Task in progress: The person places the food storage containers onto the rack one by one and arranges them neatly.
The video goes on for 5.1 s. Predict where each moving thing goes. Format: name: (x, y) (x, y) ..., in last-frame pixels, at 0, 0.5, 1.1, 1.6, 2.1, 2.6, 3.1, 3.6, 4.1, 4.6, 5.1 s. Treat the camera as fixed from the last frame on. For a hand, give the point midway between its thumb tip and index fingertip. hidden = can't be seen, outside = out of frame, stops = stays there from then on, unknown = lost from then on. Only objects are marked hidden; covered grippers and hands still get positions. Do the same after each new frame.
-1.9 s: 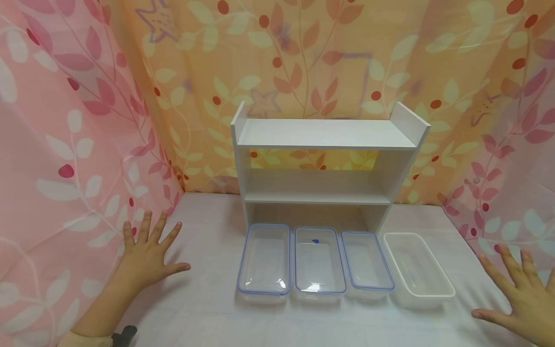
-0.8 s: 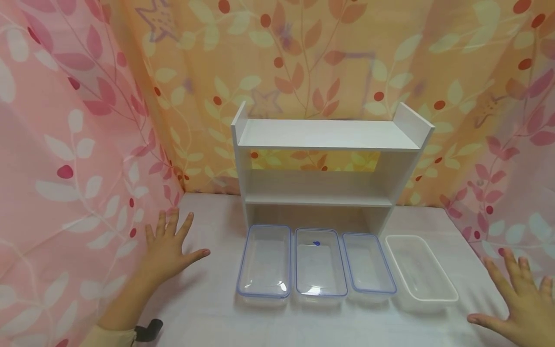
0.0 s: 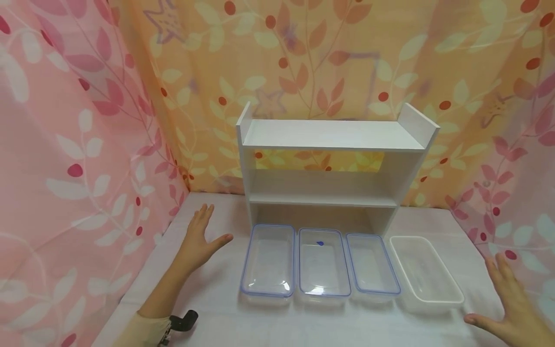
clear container with white-rimmed lid: (425, 273) (425, 273) (425, 273) (425, 273) (425, 273) (425, 273) (425, 273) (425, 274) (426, 273) (433, 267) (445, 261)
left hand: (219, 223) (228, 220) (237, 216) (240, 214) (246, 214) stops
right hand: (477, 293) (474, 287) (467, 286) (458, 288) (449, 292) (443, 289) (440, 288) (439, 287) (442, 287) (452, 282) (466, 276)

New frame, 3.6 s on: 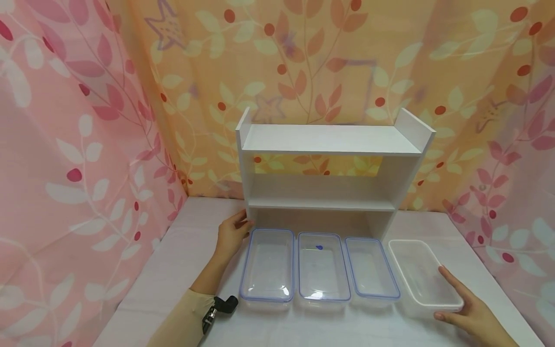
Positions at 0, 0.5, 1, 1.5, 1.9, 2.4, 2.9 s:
clear container with white-rimmed lid: (424, 277) (425, 276) (432, 270) (443, 263) (449, 255) (450, 246) (450, 228)
right hand: (439, 290) (441, 290) (451, 284) (464, 278) (473, 272) (479, 263) (483, 246)

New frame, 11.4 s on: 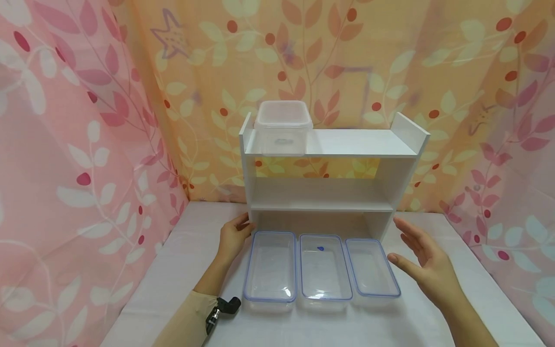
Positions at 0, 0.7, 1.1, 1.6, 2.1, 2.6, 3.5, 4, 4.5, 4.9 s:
small clear container with blue-rimmed lid: (372, 271) (372, 271) (372, 271) (372, 271) (372, 271) (372, 271) (376, 267) (381, 264) (386, 259) (389, 252)

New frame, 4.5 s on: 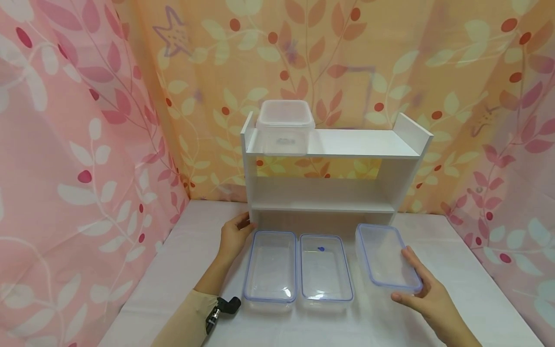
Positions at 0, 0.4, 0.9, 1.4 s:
small clear container with blue-rimmed lid: (387, 260) (390, 253) (396, 242) (406, 223)
right hand: (400, 272) (404, 268) (414, 257) (426, 239)

